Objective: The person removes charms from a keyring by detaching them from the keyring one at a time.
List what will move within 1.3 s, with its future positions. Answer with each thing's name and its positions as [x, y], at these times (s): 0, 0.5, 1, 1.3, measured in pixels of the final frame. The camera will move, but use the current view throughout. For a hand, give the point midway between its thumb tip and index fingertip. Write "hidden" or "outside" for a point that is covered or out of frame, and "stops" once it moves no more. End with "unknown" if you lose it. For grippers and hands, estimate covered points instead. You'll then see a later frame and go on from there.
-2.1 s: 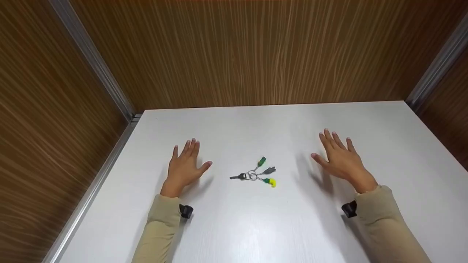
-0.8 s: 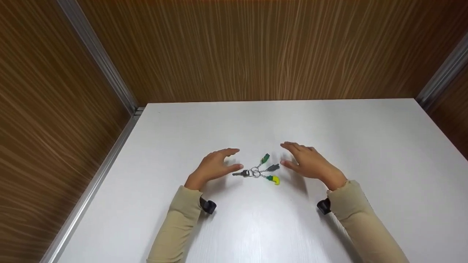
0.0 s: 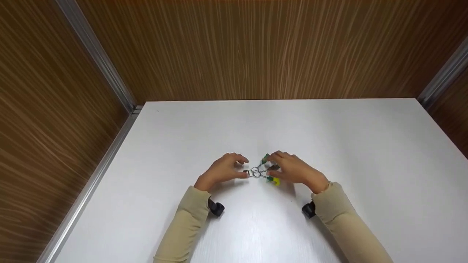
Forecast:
right hand: [270, 165] [269, 172] [266, 173] [265, 175]

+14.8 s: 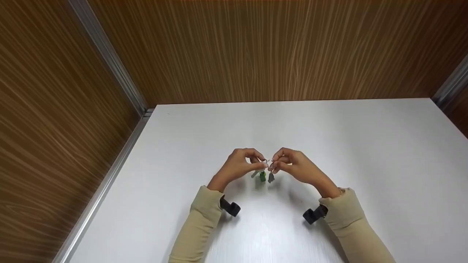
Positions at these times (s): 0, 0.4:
gray charm with ring: [271, 177] [279, 173]

